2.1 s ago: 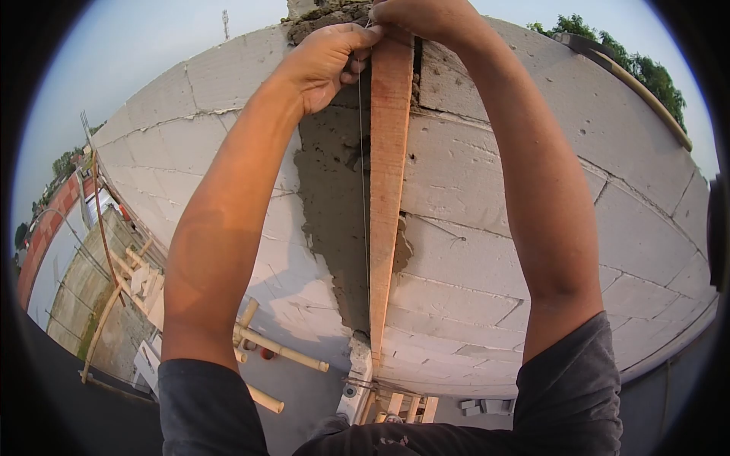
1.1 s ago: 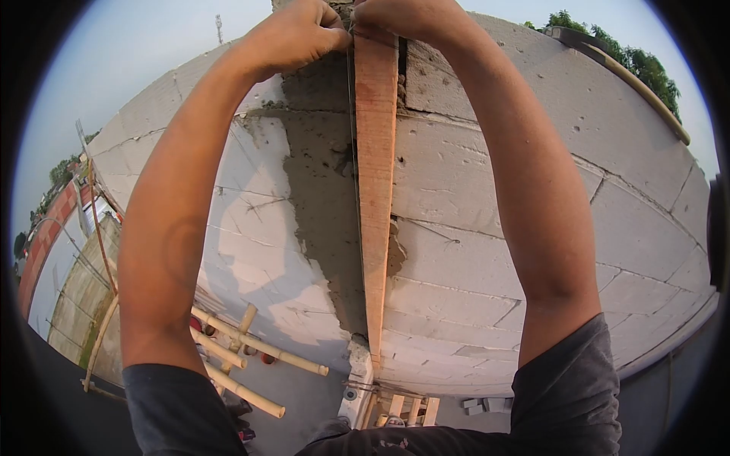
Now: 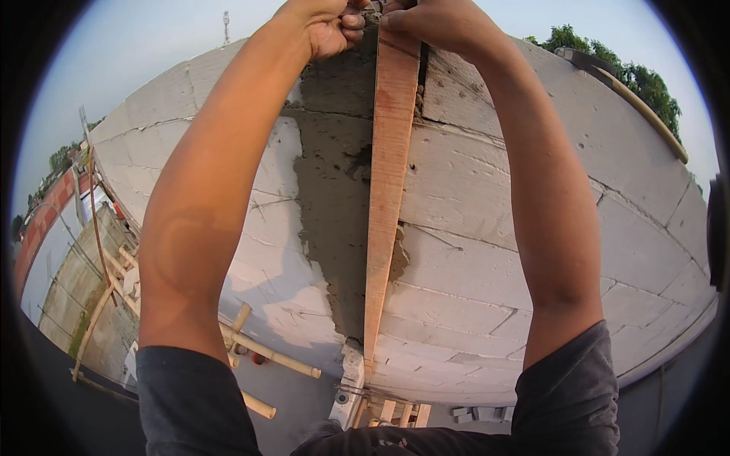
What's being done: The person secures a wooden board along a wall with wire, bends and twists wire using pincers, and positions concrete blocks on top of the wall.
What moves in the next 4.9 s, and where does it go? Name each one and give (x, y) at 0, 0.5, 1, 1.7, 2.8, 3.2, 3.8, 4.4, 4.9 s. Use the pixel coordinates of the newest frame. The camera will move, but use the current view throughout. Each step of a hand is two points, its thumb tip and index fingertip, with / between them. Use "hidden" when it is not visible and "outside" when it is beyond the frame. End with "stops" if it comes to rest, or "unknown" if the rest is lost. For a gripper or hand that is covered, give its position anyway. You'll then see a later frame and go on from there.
thin white string: (374, 16) (380, 10) (388, 19) (393, 16) (385, 15) (377, 15) (355, 56) (377, 38) (374, 36)
left hand: outside outside/(376, 7) (383, 39)/(376, 47) (377, 13)/(376, 26) (387, 32)/(378, 29) (380, 29)/(374, 25) (376, 52)/(364, 55) (379, 45)/(378, 51) (375, 46)/(380, 47)
right hand: (395, 16)/(402, 20) (386, 10)/(395, 20) (392, 7)/(391, 15) (387, 7)/(390, 14) outside (381, 1)/(390, 16) (363, 59)/(364, 57) (385, 48)/(390, 49) (384, 48)/(390, 39)

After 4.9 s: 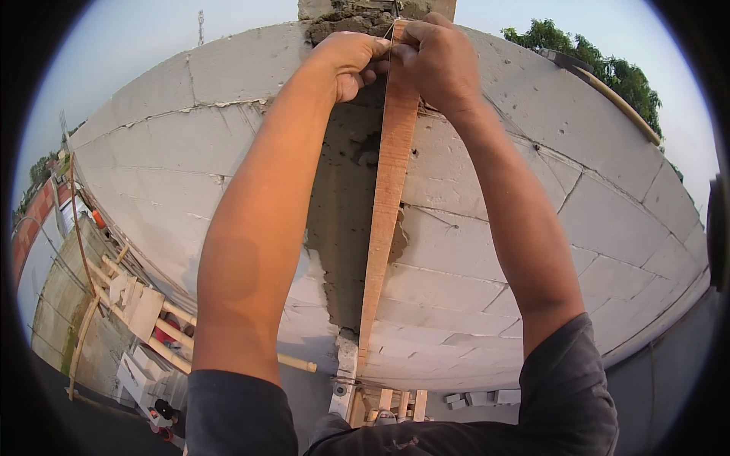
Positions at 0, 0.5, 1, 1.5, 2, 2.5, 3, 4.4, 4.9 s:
left hand: (389, 43)/(393, 44) (388, 44)/(391, 44) (390, 45)/(389, 44) (394, 45)/(395, 43) (389, 42)/(395, 43) (398, 41)/(398, 42) (410, 53)/(391, 49) unknown
right hand: (400, 45)/(406, 38) (400, 44)/(408, 40) (399, 44)/(434, 37) (406, 47)/(412, 37) (399, 44)/(398, 35) outside outside unknown

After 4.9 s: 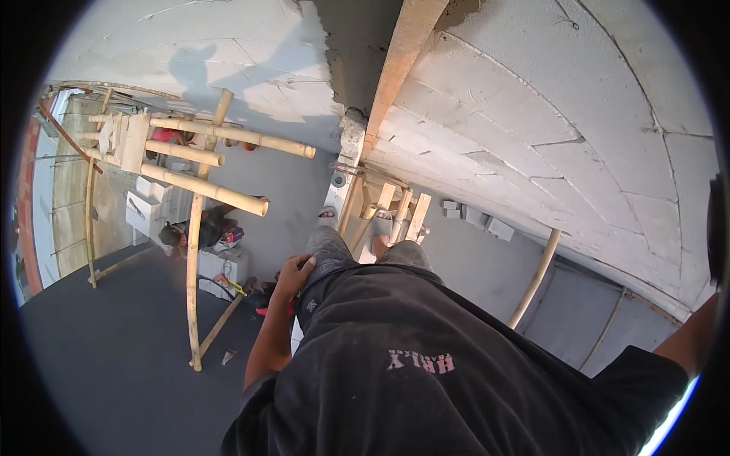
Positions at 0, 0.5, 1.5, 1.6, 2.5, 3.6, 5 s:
claw hammer with wooden handle: hidden hidden (508, 107) (456, 66) (409, 26) (431, 36) (457, 6)
left hand: (319, 263)/(310, 256) (309, 266)/(307, 264) (303, 305)/(304, 306) (306, 312)/(309, 314) (397, 368)/(405, 371) (402, 381)/(404, 381) (365, 332)/(362, 331)

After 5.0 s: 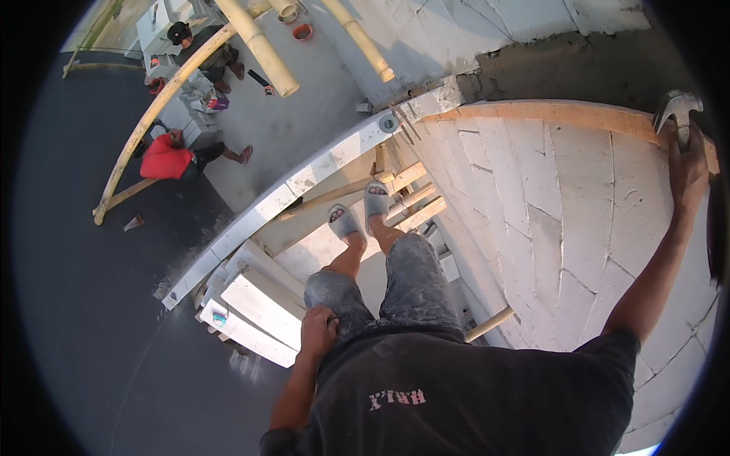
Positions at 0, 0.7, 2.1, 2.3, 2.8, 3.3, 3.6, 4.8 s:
claw hammer with wooden handle: (686, 148) (404, 177) (362, 150) stops
metal pincers: (405, 124) (405, 124) (401, 117) (411, 120) (409, 188) (414, 148) (415, 147) (426, 98)
left hand: (336, 321)/(332, 318) (316, 208)/(303, 187) (324, 179)/(315, 158) (324, 180)/(315, 158) (337, 167)/(320, 147) (378, 122)/(375, 115) (411, 92)/(411, 84) (435, 80)/(430, 86)
right hand: (679, 130)/(688, 120) (381, 171)/(385, 161) (405, 132)/(414, 121) (409, 134)/(417, 127) (407, 201)/(410, 196) (408, 159)/(407, 160) (409, 158)/(407, 159) (418, 102)/(416, 98)

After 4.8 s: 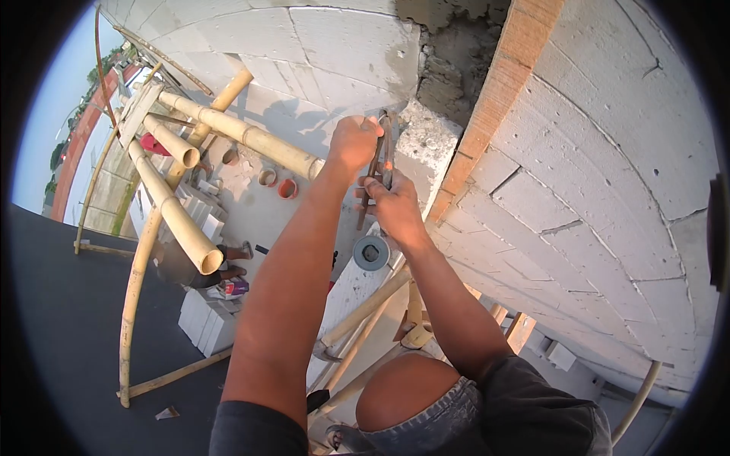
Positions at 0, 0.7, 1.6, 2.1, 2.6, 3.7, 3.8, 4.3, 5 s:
metal pincers: (381, 163) (384, 168) (365, 339) (353, 362) (301, 375) (283, 396) stops
short piece of thin wire: (380, 120) (387, 123) (276, 377) (281, 388) (277, 388) (229, 401) (220, 409) (217, 421) (179, 394)
left hand: (372, 118)/(377, 137) (382, 121)/(383, 139) (280, 376)/(279, 379) (283, 389)/(273, 383) (278, 390)/(276, 388) (229, 402)/(236, 405) (217, 409)/(224, 413) (214, 422)/(223, 428) (175, 398)/(183, 400)
right hand: (367, 179)/(365, 177) (369, 182)/(365, 191) (376, 353)/(377, 350) (371, 374)/(375, 370) (322, 384)/(320, 374) (308, 398)/(296, 385) (300, 394)/(283, 384) (251, 413)/(230, 398) (185, 406)/(192, 397)

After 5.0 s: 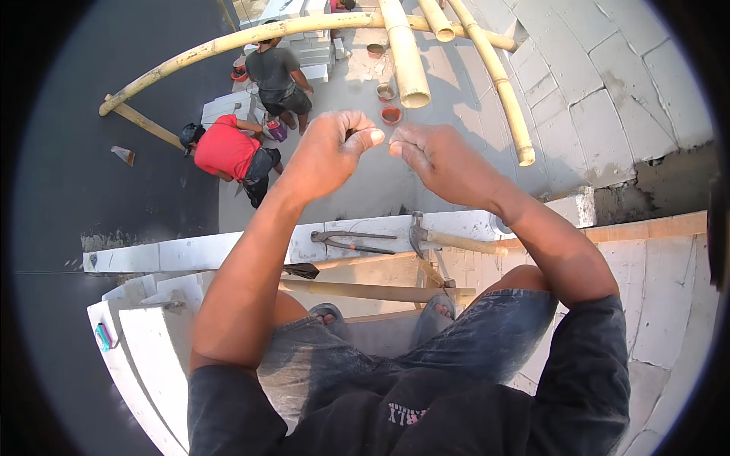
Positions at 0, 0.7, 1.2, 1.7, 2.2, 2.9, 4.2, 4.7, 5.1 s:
short piece of thin wire: (386, 135) (396, 123) (407, 119) (400, 128) (414, 124) (409, 120) (432, 133) (433, 137) (439, 136)
left hand: (373, 131)/(364, 142) (388, 116)/(390, 114) (400, 111)/(399, 115) (394, 107)/(387, 116) (401, 105)/(402, 110) (394, 107)/(392, 109) (427, 133)/(428, 142) (428, 137)/(430, 145) (432, 135)/(436, 146)
right hand: (397, 152)/(407, 155) (403, 132)/(393, 146) (417, 137)/(414, 132) (417, 138)/(413, 135) (427, 137)/(416, 151) (428, 133)/(425, 143) (439, 134)/(433, 136) (444, 138)/(433, 136) (449, 136)/(441, 133)

